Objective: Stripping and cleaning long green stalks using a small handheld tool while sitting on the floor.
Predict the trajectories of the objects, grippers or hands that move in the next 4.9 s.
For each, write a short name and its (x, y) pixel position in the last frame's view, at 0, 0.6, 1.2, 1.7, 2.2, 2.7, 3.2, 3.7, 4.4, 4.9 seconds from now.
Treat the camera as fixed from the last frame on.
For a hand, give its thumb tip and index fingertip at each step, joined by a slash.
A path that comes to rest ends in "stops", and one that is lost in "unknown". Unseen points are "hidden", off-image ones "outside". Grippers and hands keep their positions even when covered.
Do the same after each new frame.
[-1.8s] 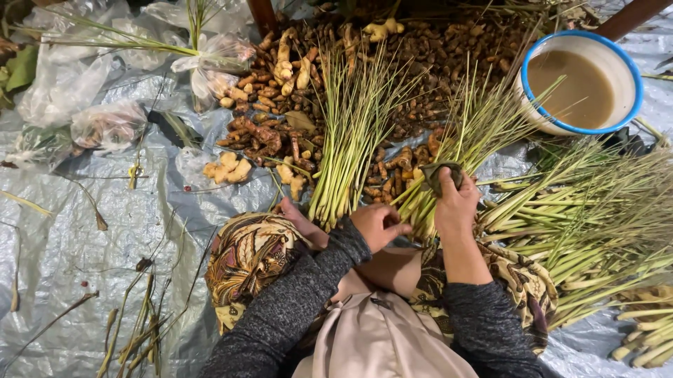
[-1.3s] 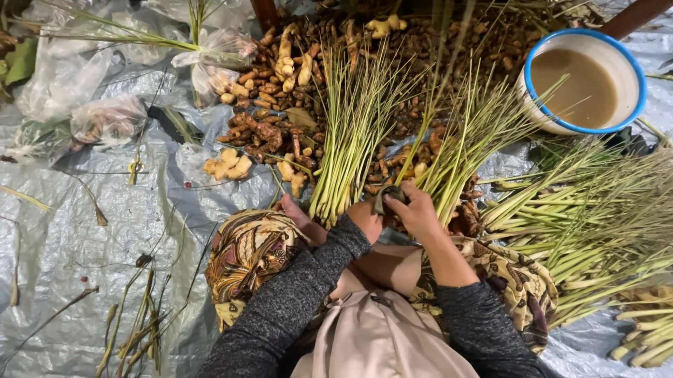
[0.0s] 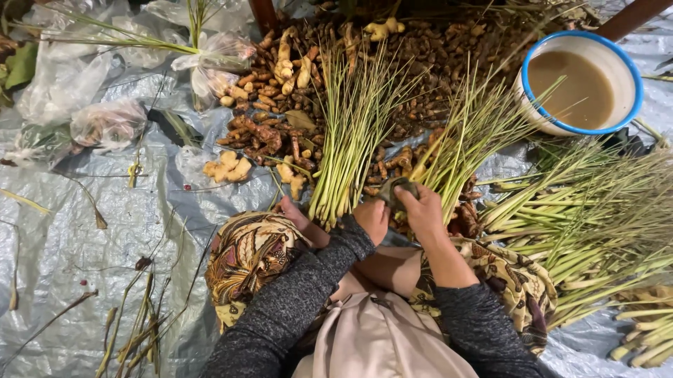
dark green scouring pad: (396, 192) (455, 172) (394, 194) (438, 178) (389, 199) (438, 181) (444, 176) (395, 195) (443, 174) (401, 192)
lemongrass stalk: (447, 131) (477, 143) (444, 116) (470, 141) (416, 116) (468, 148) (472, 146) (432, 114) (472, 146) (441, 122)
left hand: (388, 211)/(381, 216) (414, 219)/(409, 233) (386, 200)/(386, 216) (401, 213)/(401, 217) (383, 210)/(378, 221) (409, 216)/(405, 245) (406, 227)/(400, 216) (388, 210)/(385, 211) (411, 223)/(403, 233) (400, 209)/(389, 225)
right hand: (398, 194)/(401, 197) (457, 164)/(458, 172) (394, 193)/(394, 189) (436, 170)/(442, 174) (394, 191)/(392, 198) (443, 171)/(445, 176) (449, 168)/(450, 173) (391, 196)/(395, 192) (441, 167)/(445, 173) (396, 195)/(401, 197)

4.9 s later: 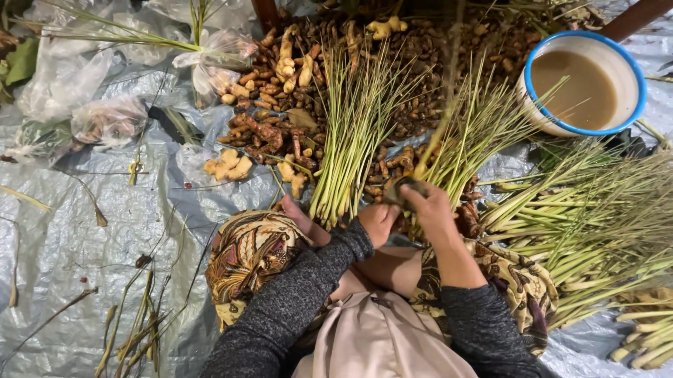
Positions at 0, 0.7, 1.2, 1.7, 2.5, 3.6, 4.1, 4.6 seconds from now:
dark green scouring pad: (403, 190) (451, 178) (464, 170) (438, 174) (433, 179) (400, 189) (434, 175) (389, 200)
lemongrass stalk: (444, 121) (473, 151) hidden hidden hidden hidden hidden hidden
lemongrass stalk: hidden hidden hidden (390, 128) (465, 146) (451, 136) (469, 143) (443, 132)
left hand: (402, 207)/(391, 224) (376, 215)/(373, 205) (367, 198)/(362, 196) (367, 203)/(362, 195) (404, 224)/(399, 227) (394, 213)/(385, 214) (399, 209)/(397, 232) (377, 207)/(382, 216)
right hand: (398, 193)/(403, 196) (447, 176)/(469, 164) (467, 166)/(480, 154) (454, 167)/(448, 166) (441, 169)/(439, 170) (406, 182)/(408, 183) (435, 170)/(432, 171) (392, 191)/(395, 194)

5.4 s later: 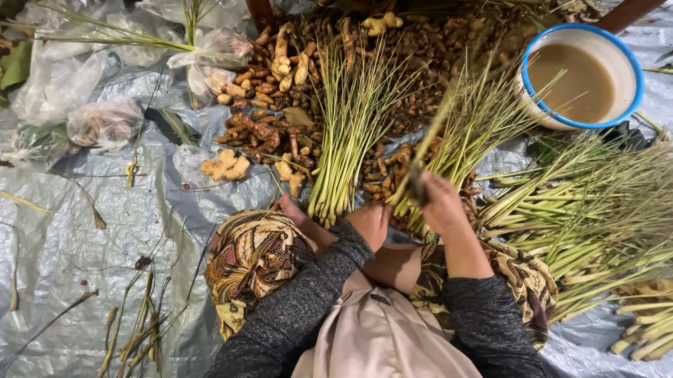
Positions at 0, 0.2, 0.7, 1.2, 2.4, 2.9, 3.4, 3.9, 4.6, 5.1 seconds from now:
dark green scouring pad: (416, 186) (379, 201) (438, 167) (388, 201) (398, 183) (410, 182) (400, 185) (418, 178) (394, 189) (390, 191)
lemongrass stalk: (440, 118) (420, 111) (464, 138) (443, 138) (440, 128) (449, 128) (428, 115) (457, 144) (433, 113) (415, 112)
left hand: (389, 214)/(380, 219) (378, 216)/(370, 223) (406, 217)/(405, 239) (381, 215)/(377, 213) (391, 204)/(385, 225) (393, 200)/(396, 220) (395, 209)/(382, 213) (393, 201)/(395, 220) (388, 206)/(381, 215) (390, 206)/(383, 205)
right hand: (418, 178)/(415, 181) (384, 197)/(385, 202) (445, 164)/(444, 171) (399, 191)/(402, 195) (403, 187)/(402, 198) (409, 185)/(408, 192) (403, 186)/(400, 194) (412, 178)/(416, 183) (393, 190)/(402, 189) (387, 200)/(396, 199)

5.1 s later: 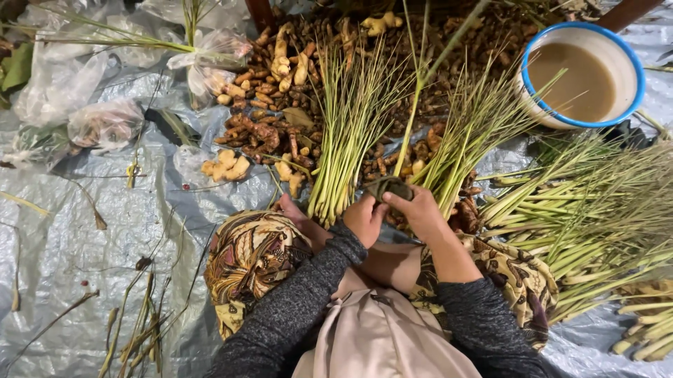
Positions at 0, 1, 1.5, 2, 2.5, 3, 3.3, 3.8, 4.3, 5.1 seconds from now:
dark green scouring pad: (388, 190) (456, 161) (481, 156) (501, 149) (402, 174) (405, 173) (406, 174) (377, 194) (428, 173) (387, 197)
lemongrass stalk: (413, 110) (469, 143) hidden hidden hidden hidden hidden hidden hidden hidden
lemongrass stalk: hidden hidden hidden (353, 128) (424, 94) (409, 106) (400, 106) (407, 105) (467, 141) (441, 140)
left hand: (388, 205)/(382, 204) (407, 218)/(406, 220) (372, 196)/(365, 186) (364, 182)/(353, 181) (391, 188)/(386, 189) (387, 201)/(382, 200) (386, 197)/(382, 198) (384, 201)/(379, 192) (402, 214)/(401, 214) (378, 206)/(376, 207)
right hand: (386, 199)/(395, 198) (442, 176)/(449, 177) (471, 170)/(486, 171) (509, 152)/(498, 152) (414, 178)/(411, 168) (410, 180)/(405, 173) (405, 186)/(402, 168) (385, 192)/(383, 178) (436, 165)/(436, 167) (388, 195)/(393, 189)

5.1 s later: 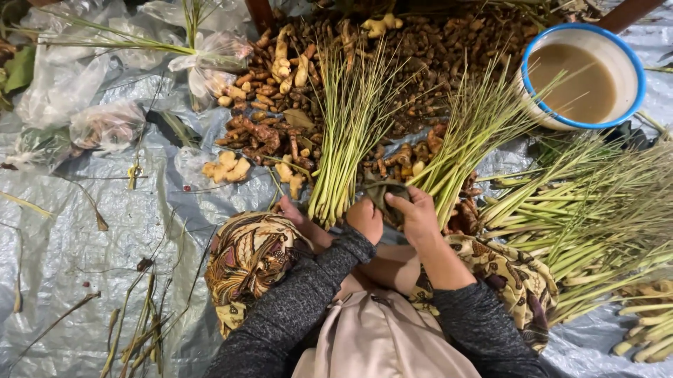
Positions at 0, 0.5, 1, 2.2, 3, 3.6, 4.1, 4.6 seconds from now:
dark green scouring pad: (387, 198) (464, 162) (385, 197) (456, 168) (392, 193) (437, 174) (382, 198) (437, 174)
lemongrass stalk: (442, 142) (477, 148) (440, 141) (474, 145) (437, 120) (466, 143) (427, 114) (466, 143)
left hand: (378, 207)/(376, 209) (403, 213)/(407, 232) (377, 207)/(373, 214) (406, 224)/(396, 220) (385, 208)/(384, 208) (402, 214)/(393, 220) (381, 208)/(377, 215) (401, 217)/(400, 231)
right hand: (388, 197)/(393, 190) (467, 165)/(470, 163) (390, 204)/(390, 201) (458, 164)/(460, 165) (395, 187)/(398, 184) (434, 163)/(437, 166) (378, 195)/(382, 185) (436, 166)/(441, 163)

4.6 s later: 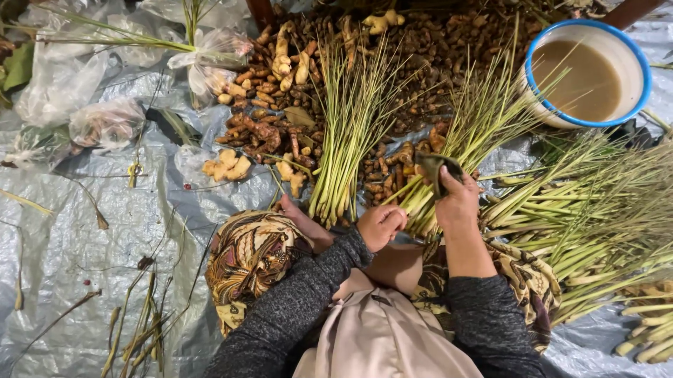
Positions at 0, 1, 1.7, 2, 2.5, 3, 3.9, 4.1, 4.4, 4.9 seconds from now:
dark green scouring pad: (440, 172) (412, 177) (431, 165) (386, 192) (437, 168) (440, 164) (460, 162) (471, 160) (407, 181) (414, 180)
lemongrass stalk: (470, 142) (450, 137) (462, 146) (445, 135) (465, 141) (464, 144) (475, 142) (482, 142) (448, 142) (457, 141)
left hand: (403, 216)/(402, 230) (394, 199)/(395, 213) (394, 201)/(386, 214) (381, 198)/(381, 212) (404, 205)/(396, 233) (397, 211)/(390, 207) (409, 217)/(403, 226) (408, 217)/(399, 219) (391, 203)/(386, 212) (394, 199)/(396, 210)
right hand: (439, 165)/(444, 161) (411, 177)/(414, 174) (440, 167)/(431, 167) (385, 185)/(385, 184) (443, 161)/(442, 166) (444, 161)/(441, 165) (462, 163)/(465, 165) (473, 160)/(477, 161) (413, 185)/(417, 186) (409, 181)/(413, 177)

